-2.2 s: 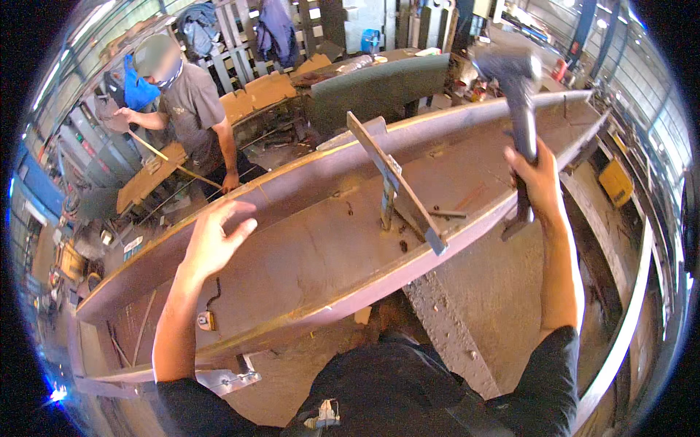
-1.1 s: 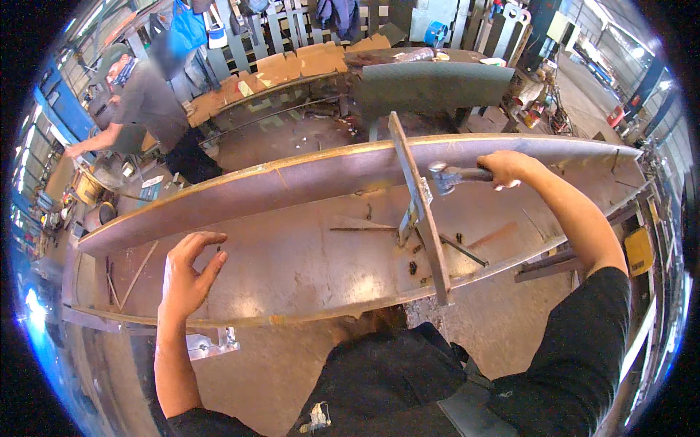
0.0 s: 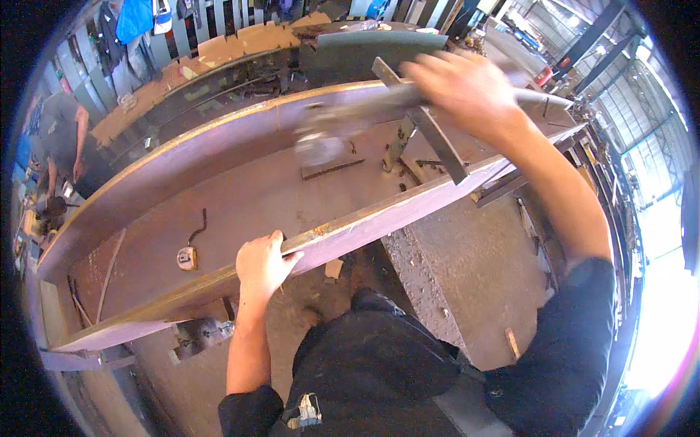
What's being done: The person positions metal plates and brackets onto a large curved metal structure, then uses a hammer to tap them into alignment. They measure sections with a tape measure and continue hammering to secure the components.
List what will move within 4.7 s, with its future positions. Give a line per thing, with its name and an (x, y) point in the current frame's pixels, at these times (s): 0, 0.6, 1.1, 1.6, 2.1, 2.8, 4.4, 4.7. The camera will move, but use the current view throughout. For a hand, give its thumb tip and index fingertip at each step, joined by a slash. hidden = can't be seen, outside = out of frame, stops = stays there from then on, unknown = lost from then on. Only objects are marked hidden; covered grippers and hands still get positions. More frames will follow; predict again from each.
steel sledge hammer: (366, 111) (462, 123) (103, 178) (441, 124) (320, 141) (480, 125) (481, 147) (528, 148)
left hand: (299, 256)/(278, 247) (305, 262)/(282, 256) (298, 255)/(275, 251) (303, 257)/(279, 252) (293, 258)/(267, 254) (298, 256)/(274, 252) (171, 174)/(133, 138) (111, 321)/(94, 317)
right hand: (432, 93)/(419, 75) (495, 113)/(489, 107) (196, 76)/(194, 68) (477, 115)/(475, 112) (403, 107)/(388, 82) (512, 141)/(511, 133) (518, 183)/(507, 165) (540, 180)/(533, 169)

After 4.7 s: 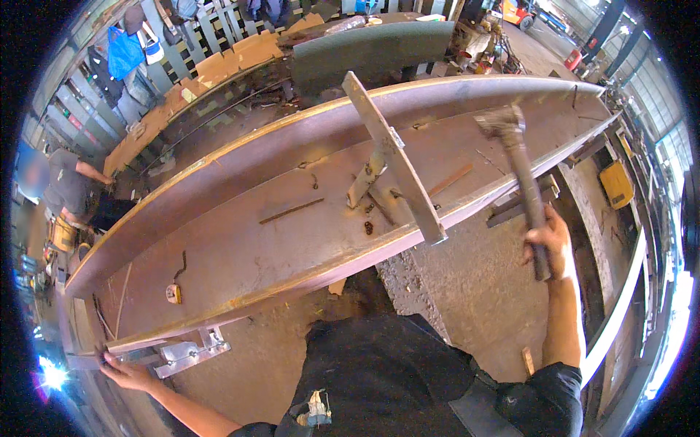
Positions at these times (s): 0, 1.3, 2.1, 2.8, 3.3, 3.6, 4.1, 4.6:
steel sledge hammer: (523, 175) (405, 241) (342, 221) (326, 228) stops
T-shaped steel bracket: (390, 156) (273, 191) (242, 201) (263, 193) (236, 186) (149, 235) (108, 277) (116, 283)
left hand: (104, 354)/(97, 350) (80, 286)/(66, 270) (222, 263)/(224, 253) (254, 237)/(262, 234) (216, 254)/(222, 250) (138, 308)/(144, 299) (97, 320)/(102, 320) (104, 312)/(109, 311)
right hand: (529, 233)/(527, 208) (452, 285)/(439, 254) (379, 221)/(376, 202) (240, 158)/(253, 168) (203, 144)/(214, 161) (97, 214)/(113, 217) (76, 270)/(85, 264) (89, 272)/(103, 259)

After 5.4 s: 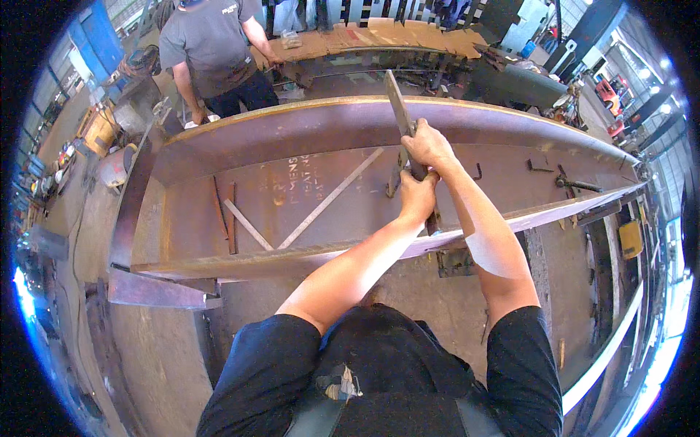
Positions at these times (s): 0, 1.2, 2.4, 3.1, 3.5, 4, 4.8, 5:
T-shaped steel bracket: (409, 153) (417, 156) (407, 163) (405, 158) (405, 159) (403, 161) (397, 167) (394, 171)
left hand: (433, 170)/(417, 169) (440, 186)/(433, 186) (429, 184)/(427, 181) (431, 192)/(429, 191) (428, 192)/(429, 190) (420, 190)/(424, 190) (404, 187)/(413, 191) (407, 187)/(417, 190)
right hand: (402, 139)/(420, 129) (412, 139)/(427, 133) (398, 133)/(412, 128) (397, 134)/(411, 129) (396, 134)/(412, 127) (400, 133)/(407, 127) (388, 137)/(395, 125) (388, 139)/(396, 126)

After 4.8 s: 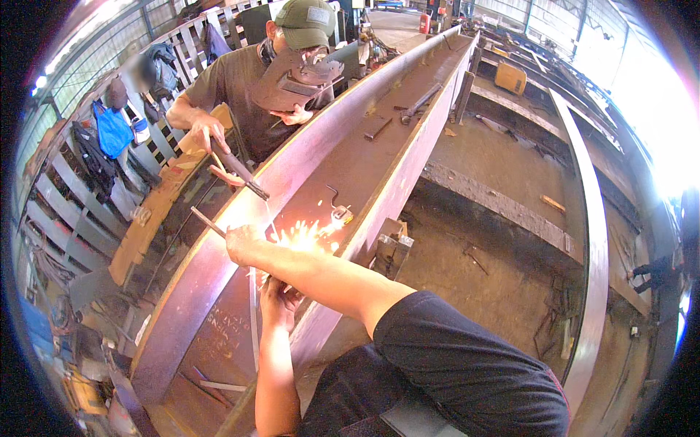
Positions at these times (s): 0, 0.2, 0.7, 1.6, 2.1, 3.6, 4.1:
T-shaped steel bracket: (260, 265) (260, 270) (262, 267) (255, 265) (255, 265) (259, 264) (277, 258)
left hand: (273, 277)/(285, 271) (273, 276)/(284, 269) (273, 274)/(283, 269) (271, 271)/(281, 268) (272, 269)/(281, 265) (277, 271)/(284, 265) (303, 271)/(309, 268)
right hand: (237, 249)/(235, 235) (238, 251)/(236, 236) (238, 248)/(237, 234) (238, 256)/(234, 240) (238, 254)/(236, 238) (231, 243)/(232, 234) (245, 248)/(254, 227)

